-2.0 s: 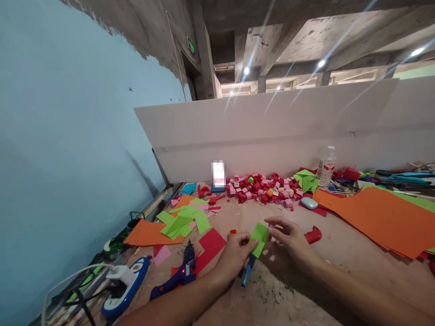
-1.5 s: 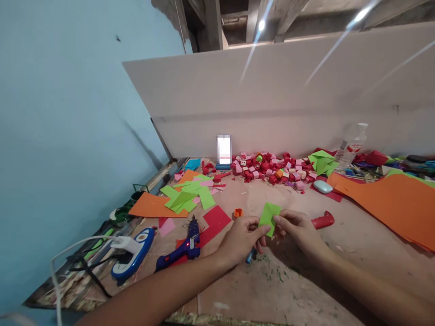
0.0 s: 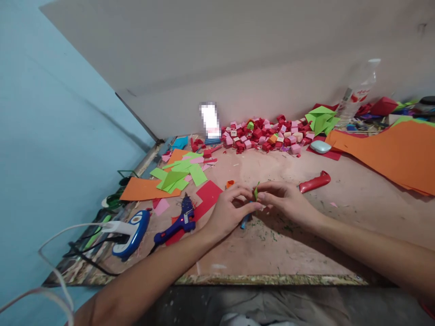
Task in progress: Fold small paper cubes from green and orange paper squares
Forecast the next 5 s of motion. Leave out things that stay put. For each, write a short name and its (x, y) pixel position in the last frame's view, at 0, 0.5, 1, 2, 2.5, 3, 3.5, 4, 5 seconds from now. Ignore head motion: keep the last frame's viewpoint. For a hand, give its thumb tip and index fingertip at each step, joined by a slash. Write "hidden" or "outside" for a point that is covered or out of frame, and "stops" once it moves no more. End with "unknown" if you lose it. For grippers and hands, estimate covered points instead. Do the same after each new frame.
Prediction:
green paper square: (256, 193) (256, 192) (256, 192) (255, 201) (256, 201) (258, 205) (258, 207) (257, 207) (255, 212)
left hand: (263, 206)/(255, 206) (263, 206)/(251, 205) (246, 189)/(241, 192) (250, 193)/(244, 188) (255, 199)/(248, 183) (256, 199)/(252, 205) (257, 200)/(253, 210) (256, 198)/(255, 206) (258, 201)/(256, 203)
right hand: (256, 196)/(252, 195) (256, 197)/(249, 196) (266, 183)/(268, 191) (265, 204)/(249, 197) (254, 204)/(254, 209) (251, 210)/(258, 213) (251, 211)/(254, 215) (255, 201)/(259, 207) (252, 207)/(259, 219)

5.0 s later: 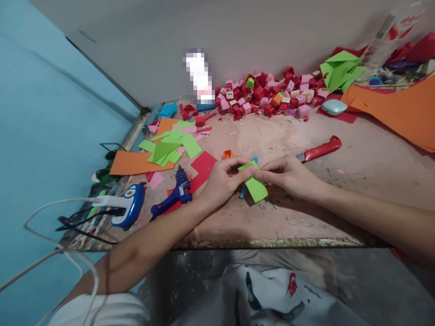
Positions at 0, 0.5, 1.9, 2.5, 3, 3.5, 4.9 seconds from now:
green paper square: (254, 181) (229, 156) (256, 172) (254, 170) (256, 167) (261, 170) (255, 164)
left hand: (258, 169)/(255, 172) (219, 140)/(221, 148) (258, 167)/(252, 176) (254, 164)/(247, 176) (246, 158)/(242, 165) (255, 174)/(255, 160) (243, 152)/(240, 164)
right hand: (250, 177)/(259, 188) (249, 180)/(254, 190) (254, 168)/(266, 180) (253, 175)/(260, 181) (258, 163)/(263, 172) (259, 162)/(264, 170) (256, 174)/(256, 174)

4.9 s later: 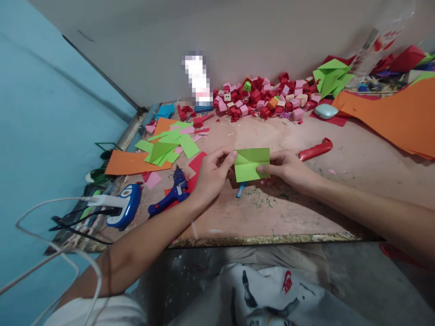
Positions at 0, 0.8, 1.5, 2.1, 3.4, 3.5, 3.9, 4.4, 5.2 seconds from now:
green paper square: (252, 164) (259, 158) (253, 169) (242, 156) (241, 157) (241, 158) (247, 165) (247, 166) (246, 170)
left hand: (241, 152)/(237, 163) (246, 175)/(249, 166) (255, 171)/(249, 164) (240, 155)/(238, 154) (245, 162)/(237, 150) (246, 164)/(238, 153) (253, 170)/(249, 163) (251, 167)/(249, 174) (252, 169)/(250, 176)
right hand: (253, 173)/(253, 173) (256, 161)/(259, 164) (253, 169)/(253, 172) (257, 172)/(249, 166) (259, 169)/(249, 160) (257, 170)/(248, 161) (252, 169)/(251, 172) (250, 170)/(255, 175) (248, 174)/(259, 180)

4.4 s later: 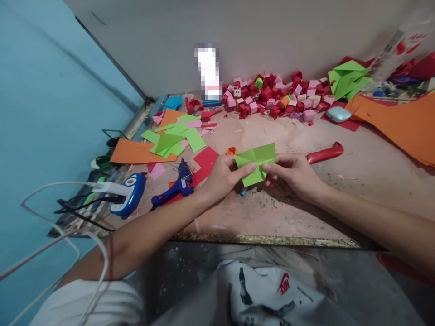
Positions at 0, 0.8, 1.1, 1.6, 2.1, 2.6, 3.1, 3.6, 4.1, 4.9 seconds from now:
green paper square: (256, 164) (254, 168) (254, 167) (253, 166) (251, 164) (249, 161) (253, 167) (254, 167) (255, 159) (259, 149)
left hand: (260, 166)/(256, 172) (261, 168)/(257, 175) (262, 168)/(258, 174) (260, 168)/(256, 172) (259, 164)/(248, 175) (256, 162)/(249, 170) (261, 167)/(254, 173) (261, 169)/(257, 172) (260, 165)/(256, 164) (264, 164)/(256, 170)
right hand: (259, 168)/(263, 173) (257, 172)/(266, 179) (259, 170)/(264, 177) (261, 166)/(266, 179) (255, 176)/(258, 183) (253, 178)/(258, 186) (258, 169)/(261, 180) (262, 167)/(263, 181) (257, 176)/(262, 185) (262, 167)/(261, 177)

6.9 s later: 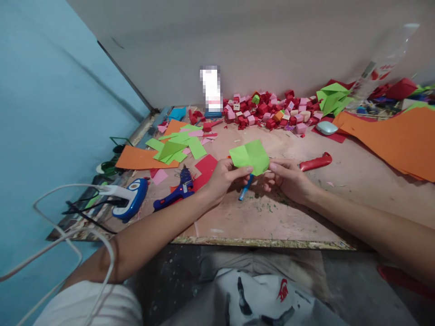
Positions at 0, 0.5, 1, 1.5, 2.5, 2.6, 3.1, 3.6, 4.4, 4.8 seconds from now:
left hand: (256, 169)/(249, 173) (262, 177)/(254, 175) (261, 178)/(256, 180) (263, 178)/(259, 179) (261, 174)/(252, 179) (260, 174)/(250, 180) (261, 174)/(252, 179) (258, 170)/(251, 173) (260, 173)/(254, 175) (262, 176)/(255, 177)
right hand: (268, 166)/(261, 172) (261, 167)/(261, 177) (258, 172)/(263, 180) (255, 176)/(259, 179) (257, 170)/(262, 180) (257, 170)/(262, 180) (259, 167)/(262, 179) (252, 177)/(258, 184) (253, 179)/(260, 185) (258, 171)/(264, 182)

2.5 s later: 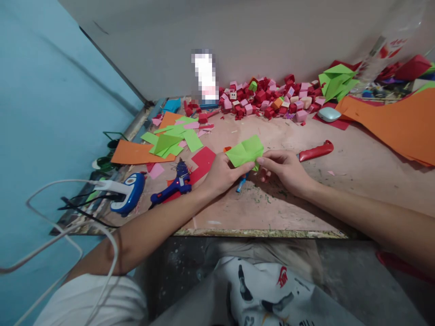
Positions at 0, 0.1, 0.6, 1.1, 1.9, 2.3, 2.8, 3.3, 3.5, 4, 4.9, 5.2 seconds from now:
green paper square: (245, 152) (246, 152) (245, 153) (244, 150) (245, 151) (246, 155) (249, 148) (255, 148) (249, 144) (250, 146) (250, 154) (251, 153)
left hand: (258, 165)/(248, 170) (257, 165)/(247, 171) (257, 165)/(249, 171) (254, 161)/(248, 164) (257, 164)/(251, 167) (258, 167)/(252, 169) (253, 159)/(248, 160) (256, 158)/(249, 165) (249, 154)/(244, 160) (249, 156)/(246, 160) (261, 169)/(257, 168) (259, 165)/(255, 164)
right hand: (253, 161)/(259, 171) (253, 161)/(259, 171) (255, 158)/(259, 171) (248, 169)/(255, 175) (249, 170)/(257, 177) (254, 162)/(261, 174) (258, 158)/(262, 167) (253, 164)/(260, 175) (266, 149)/(263, 165) (266, 152)/(264, 164) (253, 164)/(258, 170) (252, 164)/(258, 169)

